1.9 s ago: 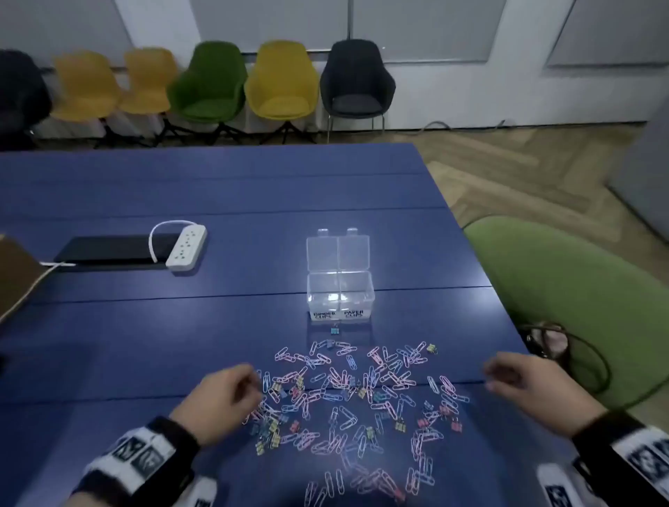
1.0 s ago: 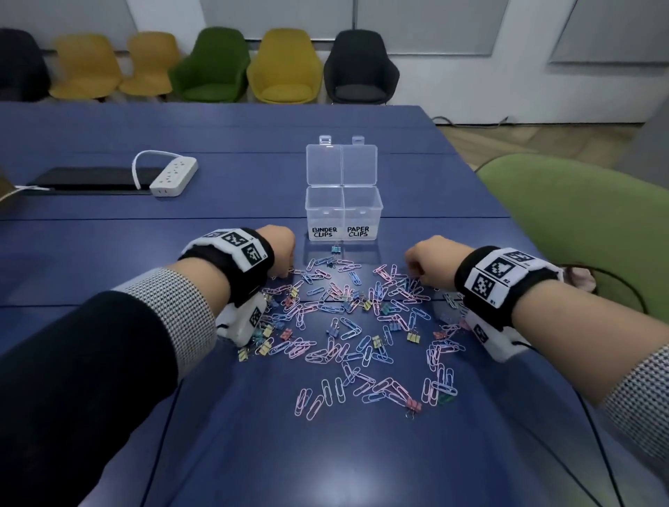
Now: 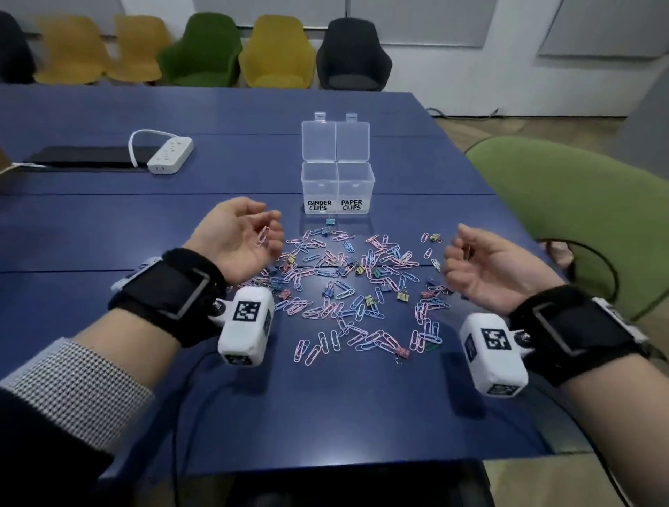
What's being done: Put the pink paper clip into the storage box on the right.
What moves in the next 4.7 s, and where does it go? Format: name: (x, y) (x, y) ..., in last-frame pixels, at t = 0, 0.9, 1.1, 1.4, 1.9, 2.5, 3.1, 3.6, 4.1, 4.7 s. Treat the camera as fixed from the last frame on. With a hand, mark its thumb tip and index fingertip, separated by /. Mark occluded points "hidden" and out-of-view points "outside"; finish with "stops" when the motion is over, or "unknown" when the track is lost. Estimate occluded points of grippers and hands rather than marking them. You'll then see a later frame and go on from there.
bunch of pink paper clips: (263, 236) (273, 242) (276, 244) (280, 246) hidden hidden (307, 249) (333, 153) hidden hidden
bunch of pink and blue paper clips: (466, 252) (461, 267) (459, 271) (458, 276) hidden hidden (433, 237) hidden hidden hidden
left hand: (270, 213)/(277, 217) (309, 329)/(287, 333) (313, 311)/(294, 321) (291, 260)/(283, 254) (341, 289)/(318, 293) (322, 301)/(311, 303) (319, 241)/(324, 237) (350, 135)/(348, 143) (336, 170)/(337, 170) (368, 199)/(369, 198)
right hand: (455, 231)/(461, 243) (411, 317)/(421, 312) (411, 313)/(425, 314) (440, 258)/(459, 271) (443, 272)/(444, 271) (418, 300)/(420, 300) (424, 219)/(427, 230) (391, 155)/(412, 167) (362, 98)/(365, 112) (431, 193)/(435, 198)

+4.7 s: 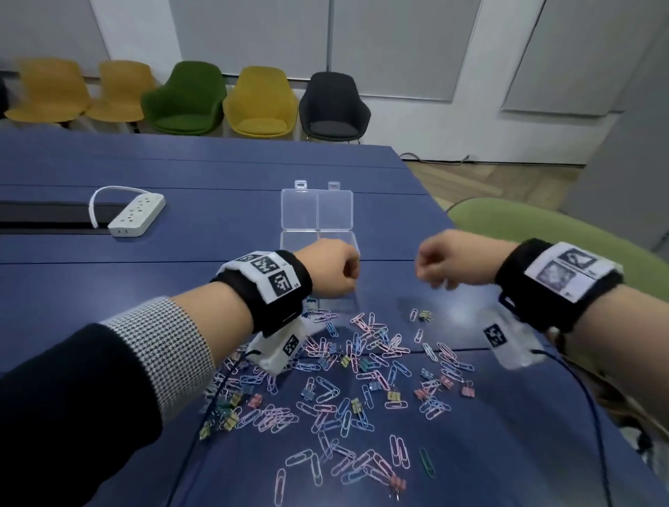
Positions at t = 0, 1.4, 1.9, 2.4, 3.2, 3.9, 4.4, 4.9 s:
bunch of pink paper clips: hidden (384, 304) (347, 295) (353, 304) (364, 320) hidden hidden hidden
bunch of pink paper clips: hidden (422, 326) hidden hidden hidden (438, 322) hidden hidden
left hand: (352, 279)/(353, 276) (377, 310)/(386, 312) (348, 279)/(351, 282) (383, 304)/(371, 323) (374, 305)/(371, 322) (378, 332)/(351, 332) (364, 354)/(344, 339) (356, 347)/(339, 348)
right hand: (420, 274)/(424, 279) (428, 327)/(426, 328) (454, 330)/(460, 340) (435, 367)/(426, 356) (423, 350)/(431, 351) (425, 309)/(437, 311) (399, 350)/(433, 345) (391, 347)/(410, 348)

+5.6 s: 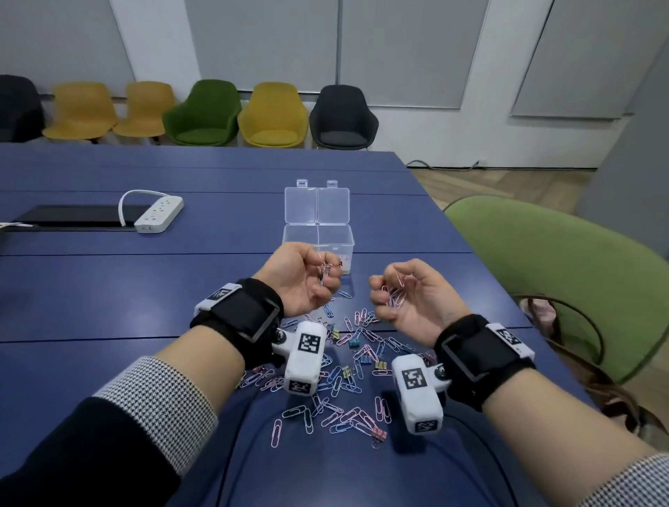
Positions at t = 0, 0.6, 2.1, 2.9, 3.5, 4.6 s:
bunch of pink paper clips: (325, 272) (318, 233) (335, 257) hidden hidden hidden
bunch of pink and blue paper clips: hidden hidden hidden (332, 272) hidden (356, 286)
small bunch of pink paper clips: hidden hidden hidden (424, 277) hidden (398, 291)
left hand: (325, 267)/(333, 265) (328, 208)/(331, 223) (335, 310)/(331, 298) (330, 278)/(338, 271) (338, 299)/(339, 300) (356, 280)/(354, 283)
right hand: (389, 270)/(399, 284) (358, 255)/(376, 269) (387, 313)/(381, 318) (415, 270)/(415, 266) (423, 308)/(405, 304) (401, 294)/(405, 298)

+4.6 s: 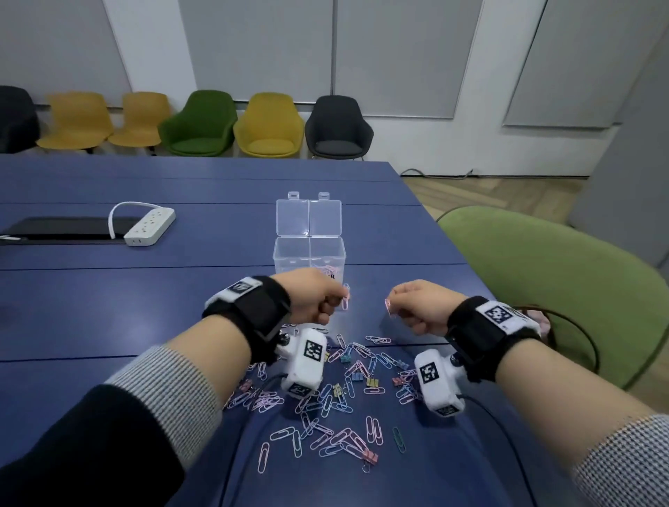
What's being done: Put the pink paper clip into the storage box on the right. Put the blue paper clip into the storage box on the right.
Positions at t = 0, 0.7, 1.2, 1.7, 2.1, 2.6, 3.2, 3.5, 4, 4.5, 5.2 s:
bunch of pink and blue paper clips: (345, 301) (313, 236) hidden hidden hidden hidden hidden hidden hidden hidden hidden
bunch of pink and blue paper clips: hidden hidden hidden hidden hidden (309, 327) (270, 296) (279, 298) (295, 302) (311, 305) hidden
left hand: (346, 294)/(342, 298) (318, 225)/(323, 223) (278, 191)/(293, 202) (304, 341)/(315, 311) (302, 347)/(315, 329) (302, 334)/(312, 328) (282, 278)/(278, 283) (316, 330)/(309, 327) (299, 347)/(292, 342) (310, 309)/(298, 314) (314, 311)/(300, 321)
right hand: (391, 308)/(395, 312) (344, 231)/(362, 250) (333, 186)/(320, 212) (374, 334)/(378, 321) (362, 342)/(358, 340) (370, 335)/(366, 334) (397, 288)/(404, 300) (381, 364)/(402, 353) (371, 358)/(383, 357) (366, 348)/(379, 355) (413, 373)/(422, 375)

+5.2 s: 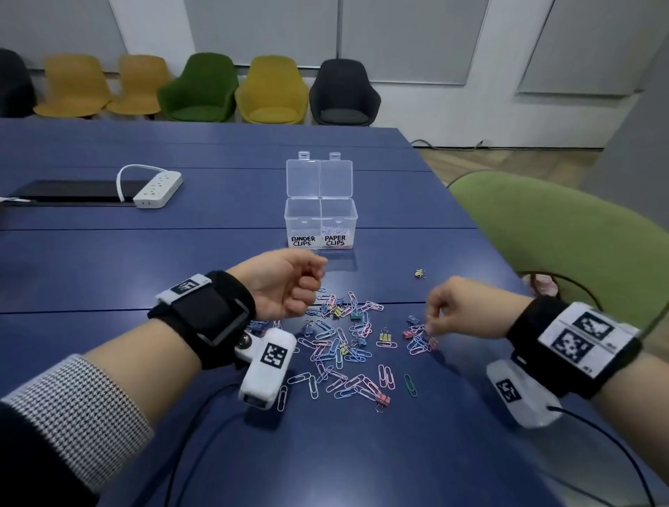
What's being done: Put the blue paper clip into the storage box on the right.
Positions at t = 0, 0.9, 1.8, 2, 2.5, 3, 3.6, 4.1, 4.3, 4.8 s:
bunch of pink and blue paper clips: hidden hidden (307, 285) (312, 234) hidden hidden hidden hidden hidden hidden
left hand: (329, 267)/(315, 275) (340, 333)/(330, 336) (329, 276)/(324, 279) (329, 215)/(324, 225) (307, 156)/(334, 174) (333, 229)/(330, 240) (338, 304)/(370, 304) (353, 305)/(364, 301) (352, 303)/(359, 302) (345, 305)/(342, 303)
right hand: (425, 328)/(435, 329) (406, 342)/(414, 344) (381, 279)/(380, 277) (383, 247)/(391, 252) (354, 153)/(352, 161) (391, 220)/(392, 222) (414, 329)/(408, 325) (416, 316)/(413, 317) (414, 314)/(408, 320) (416, 320)/(408, 320)

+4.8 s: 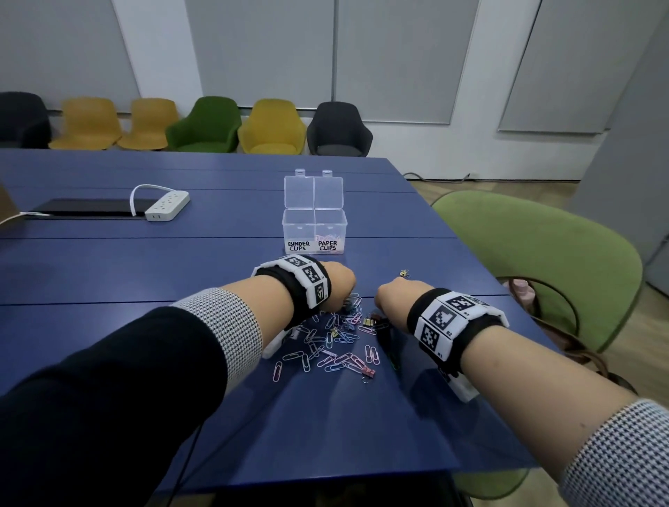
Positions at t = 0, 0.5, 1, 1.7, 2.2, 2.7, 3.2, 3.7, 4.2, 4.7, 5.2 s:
bunch of pink and blue paper clips: hidden (352, 265) hidden hidden (352, 273) (305, 270) hidden hidden hidden (265, 295) hidden
bunch of pink and blue paper clips: hidden (394, 295) hidden hidden hidden (415, 287) (410, 294) (405, 300) (400, 307) (394, 296) hidden
green paper clip: (392, 360) (392, 360) (392, 360) (392, 360) (392, 360) (392, 360) (391, 339) (389, 317) (387, 294) hidden hidden
left hand: (334, 298)/(332, 297) (352, 268)/(340, 280) (333, 262)/(326, 253) (359, 298)/(342, 291) (353, 267)/(349, 274) (323, 254)/(317, 258) (344, 369)/(339, 346) (339, 353)/(326, 351) (304, 274)/(292, 276) (264, 283)/(266, 280) (294, 317)/(271, 318)
right hand: (397, 307)/(391, 310) (394, 299)/(396, 299) (395, 286)/(389, 290) (380, 311)/(388, 307) (383, 317)/(397, 315) (403, 265)/(409, 276) (362, 348)/(399, 354) (363, 349)/(376, 343) (384, 292)/(395, 292) (375, 289)/(385, 285) (347, 333)/(364, 332)

